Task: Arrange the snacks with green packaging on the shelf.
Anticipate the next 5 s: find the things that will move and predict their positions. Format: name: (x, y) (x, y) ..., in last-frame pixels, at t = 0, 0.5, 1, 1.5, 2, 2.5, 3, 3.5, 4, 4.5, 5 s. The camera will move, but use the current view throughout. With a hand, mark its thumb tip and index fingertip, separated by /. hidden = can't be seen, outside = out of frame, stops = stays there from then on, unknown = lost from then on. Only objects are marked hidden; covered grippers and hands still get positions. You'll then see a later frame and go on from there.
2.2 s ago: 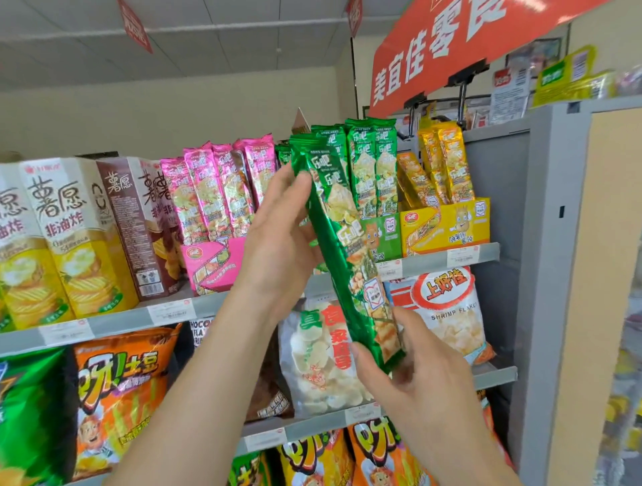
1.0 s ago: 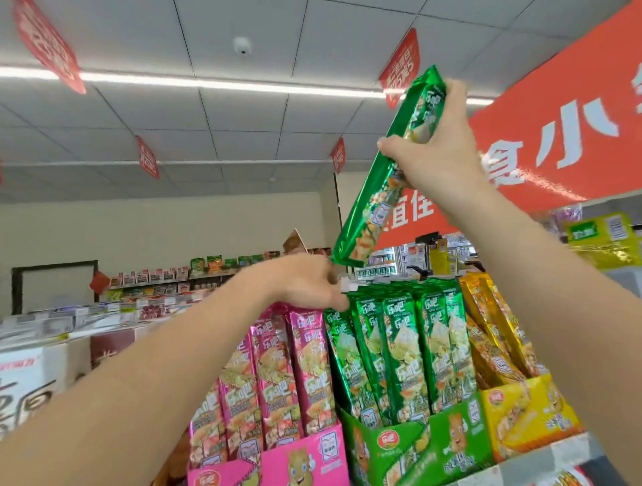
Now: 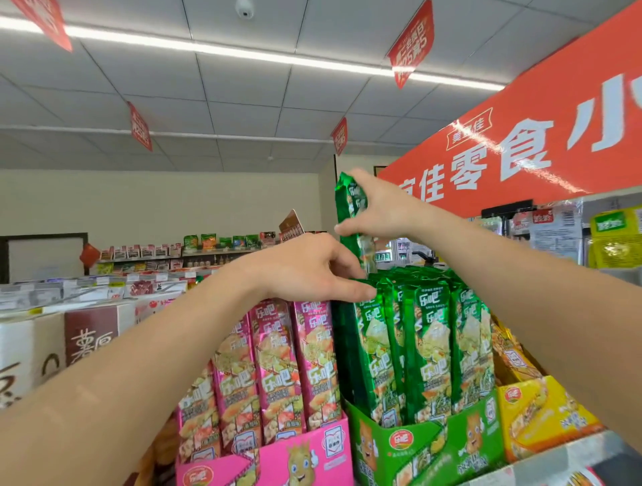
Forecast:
green snack stick pack: (355, 246) (360, 279) hidden hidden hidden hidden hidden hidden hidden hidden hidden
green snack stick pack: (378, 366) (378, 366) (378, 366) (372, 351) (362, 262) outside outside outside outside outside outside
left hand: (378, 290)/(365, 294) (361, 294)/(358, 287) (368, 287)/(360, 280) (369, 254)/(364, 265) (314, 131)/(313, 153) (367, 372)/(337, 327) (310, 405)/(312, 445) (344, 441)/(351, 394) outside outside outside
right hand: (334, 228)/(341, 174) (344, 266)/(373, 268) (338, 250)/(352, 272) (369, 250)/(354, 258) (356, 336)/(385, 246) outside outside unknown

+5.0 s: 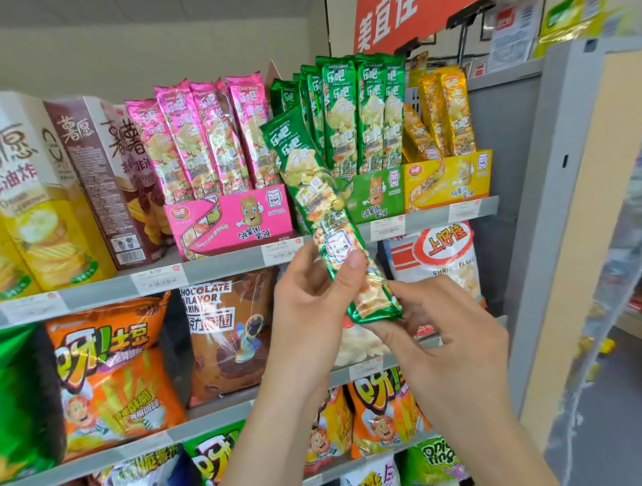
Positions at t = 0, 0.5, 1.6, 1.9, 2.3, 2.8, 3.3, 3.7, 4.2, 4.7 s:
green snack stick pack: (329, 218) (327, 209) (318, 123) (273, 19) (292, 69) (316, 135) (314, 138) (309, 118) stops
green snack stick pack: hidden hidden hidden hidden hidden (289, 142) (289, 142) (289, 142) (285, 120) outside
left hand: (364, 257)/(333, 237) (349, 261)/(325, 225) (298, 21)/(266, 13) outside (284, 27)/outside (315, 92)/(334, 61) (308, 66)/(313, 85) (292, 86)/(277, 94) (296, 91)/(285, 73) outside
right hand: (367, 318)/(369, 289) (375, 305)/(379, 272) (339, 230)/(356, 194) (300, 137)/(322, 96) (322, 93)/(316, 46) (334, 97)/(322, 68) (310, 69)/(301, 61) (306, 70)/(318, 78) (312, 75)/(305, 74) (310, 74)/(291, 66)

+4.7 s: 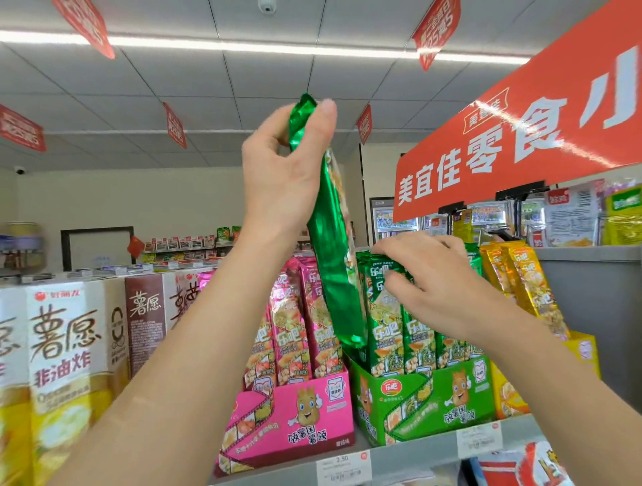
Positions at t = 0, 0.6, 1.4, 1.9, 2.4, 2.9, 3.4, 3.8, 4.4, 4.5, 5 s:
green snack stick pack: (331, 225) (397, 416) outside outside outside outside outside outside outside outside (442, 387)
left hand: (324, 105)/(330, 136) (353, 273)/(347, 263) (419, 469)/(385, 424) outside outside outside/(438, 475) outside outside outside/(357, 412) outside/(362, 393) (447, 320)/(402, 271)
right hand: (388, 266)/(364, 252) (394, 473)/(391, 417) outside outside outside outside outside outside outside outside outside/(491, 462)

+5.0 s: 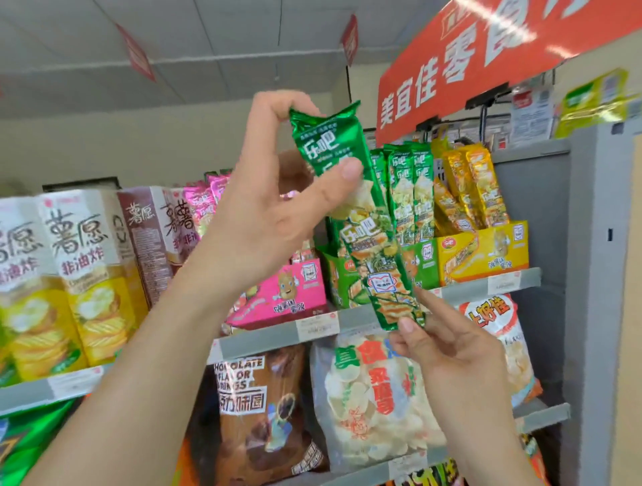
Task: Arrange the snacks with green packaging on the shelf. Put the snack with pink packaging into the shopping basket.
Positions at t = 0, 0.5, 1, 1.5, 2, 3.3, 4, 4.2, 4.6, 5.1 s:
green snack stick pack: (361, 220) (245, 31) (313, 125) (325, 194) (316, 205) stops
pink snack stick pack: (287, 200) (287, 200) (287, 200) (287, 200) (287, 200) (287, 200) (279, 210) (269, 200) (289, 128) (279, 236)
left hand: (355, 161)/(322, 127) outside (323, 58)/(305, 36) (329, 136)/(321, 134) (356, 144)/(318, 167) (278, 275)/(278, 268) (272, 203)/(262, 192) (271, 198)/(272, 176) (264, 186)/(269, 161) (311, 267)/(297, 213)
right hand: (400, 319)/(410, 288) (340, 134)/(339, 98) (340, 167)/(330, 152) (339, 172)/(327, 158) (343, 174)/(345, 135) (367, 227)/(359, 215) (262, 196)/(268, 171) (268, 183)/(266, 154) (323, 61)/(350, 15) (318, 148)/(337, 123)

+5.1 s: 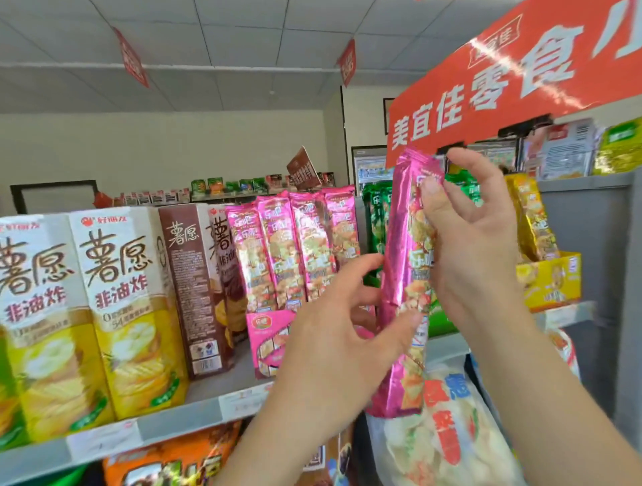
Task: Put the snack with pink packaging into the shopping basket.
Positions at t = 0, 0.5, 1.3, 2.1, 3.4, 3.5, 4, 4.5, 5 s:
pink snack stick pack: (409, 286) (398, 385) outside outside (486, 448) (520, 459) (520, 399) (516, 397) (532, 392)
left hand: (432, 320)/(404, 254) (411, 431)/(390, 366) (310, 386)/(329, 376) (239, 408)/(259, 400) (418, 379)/(399, 365) (432, 381)/(410, 362) (576, 447)/(506, 406) (491, 423)/(459, 390) (450, 371)/(426, 346)
right hand: (421, 181)/(439, 154) (383, 367)/(374, 314) (343, 485)/(331, 411) outside/(336, 442) outside/(509, 463) outside/(532, 466) (522, 473)/(534, 425) outside/(554, 442) outside/(531, 448)

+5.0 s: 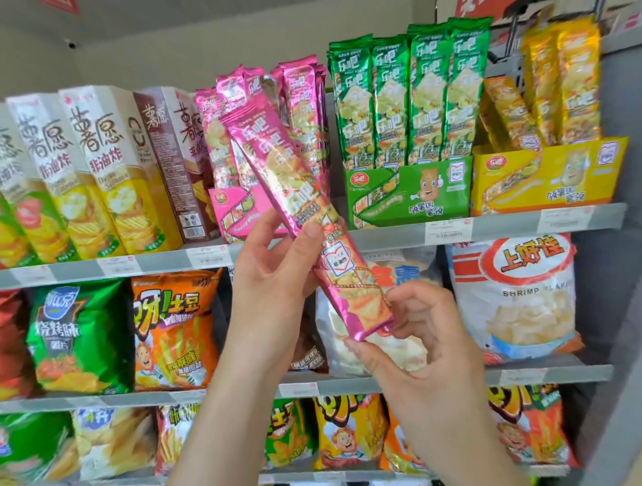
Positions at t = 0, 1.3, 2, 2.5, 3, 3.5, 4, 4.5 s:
pink snack stick pack: (306, 218) outside (236, 82) (228, 56) stops
torn pink snack stick pack: (258, 124) (258, 124) (258, 124) (257, 138) (244, 134) (228, 121) (209, 97) (138, 60)
left hand: (317, 226)/(315, 208) (298, 142)/(271, 54) (264, 101)/(276, 98) (247, 107)/(269, 95) (243, 98)/(261, 81) (236, 142)/(249, 89) (211, 65)/(211, 37) (84, 4)/outside
right hand: (343, 351)/(379, 298) outside (282, 108)/(290, 61) (300, 106)/(297, 64) (268, 158)/(283, 124) (253, 163)/(269, 149) (255, 169)/(269, 147) (239, 131)/(253, 94)

